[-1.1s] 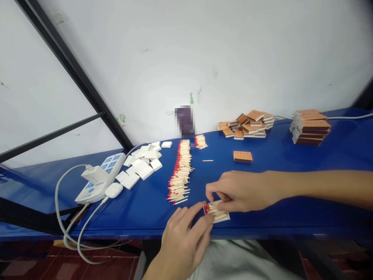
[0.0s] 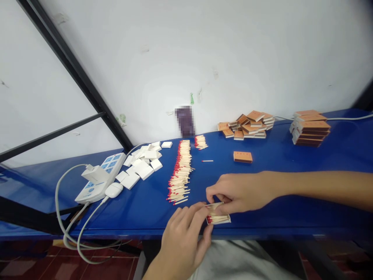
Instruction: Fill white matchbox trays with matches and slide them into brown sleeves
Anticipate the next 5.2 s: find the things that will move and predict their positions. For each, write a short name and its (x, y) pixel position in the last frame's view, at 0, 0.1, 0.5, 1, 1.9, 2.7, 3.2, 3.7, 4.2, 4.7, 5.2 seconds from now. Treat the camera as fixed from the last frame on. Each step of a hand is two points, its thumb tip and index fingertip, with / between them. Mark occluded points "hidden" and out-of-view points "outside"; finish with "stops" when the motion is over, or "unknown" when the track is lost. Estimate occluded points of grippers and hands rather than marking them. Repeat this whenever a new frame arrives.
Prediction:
loose cluster of red-tipped matches: hidden hidden hidden (202, 146) (202, 155) (200, 154) (203, 158) stops
right hand: (218, 216)/(218, 211) (216, 208)/(216, 207) (208, 161)/(203, 154) (204, 151)/(200, 144) (204, 161)/(202, 152) (202, 157)/(204, 156) (208, 162)/(200, 153) (211, 161)/(202, 157) (207, 151)/(208, 151) (206, 152)/(210, 156) (211, 160)/(204, 150)

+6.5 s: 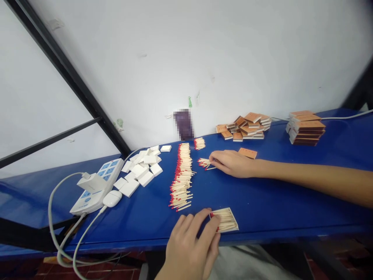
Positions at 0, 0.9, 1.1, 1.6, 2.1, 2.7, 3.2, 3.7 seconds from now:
right hand: (212, 162)/(215, 166) (215, 169)/(218, 171) (218, 172)/(220, 172) (220, 178)/(221, 178) (214, 171)/(214, 172) (214, 171)/(212, 172) (214, 173)/(209, 175) (214, 172)/(209, 173)

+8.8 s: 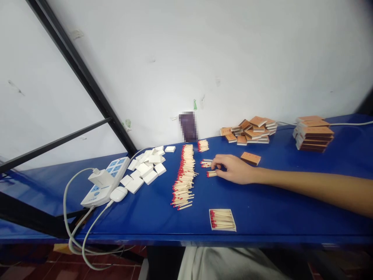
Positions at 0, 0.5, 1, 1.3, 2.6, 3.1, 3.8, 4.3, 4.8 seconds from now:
small bundle of red-tipped matches: (213, 173) (213, 174) (213, 174) (213, 174) (213, 174) (212, 176) (219, 179) (222, 179) (222, 176)
right hand: (218, 170)/(214, 171) (217, 173)/(214, 172) (216, 176)/(214, 173) (217, 176)/(213, 173) (216, 175)/(212, 176) (214, 178)/(216, 180) (228, 179)/(228, 182) (229, 180)/(230, 182) (228, 177)/(230, 178)

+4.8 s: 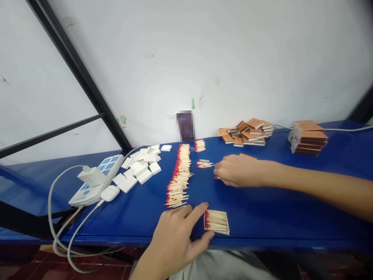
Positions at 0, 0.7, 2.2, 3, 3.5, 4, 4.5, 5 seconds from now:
white matchbox tray with matches: (216, 222) (213, 218) stops
small bundle of red-tipped matches: (218, 177) (218, 175) (212, 200) (210, 212) (210, 213) hidden hidden hidden
left hand: (209, 232)/(209, 205) (208, 229)/(205, 210) (210, 225)/(203, 211) (210, 227)/(203, 214) (209, 228)/(206, 210) (208, 227)/(210, 218) (208, 227)/(209, 220) (208, 226)/(210, 215)
right hand: (223, 178)/(225, 179) (224, 175)/(226, 176) (220, 202)/(219, 201) (215, 213)/(222, 220) (224, 214)/(221, 220) (226, 218)/(222, 223) (217, 212)/(217, 221) (217, 215)/(215, 217)

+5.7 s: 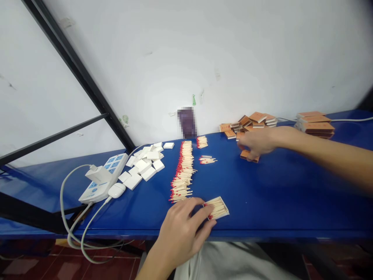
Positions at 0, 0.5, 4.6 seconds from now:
brown matchbox sleeve: (249, 156) (238, 199) (318, 148)
right hand: (250, 160)/(251, 155) (250, 209)/(233, 194) (207, 150)/(201, 148)

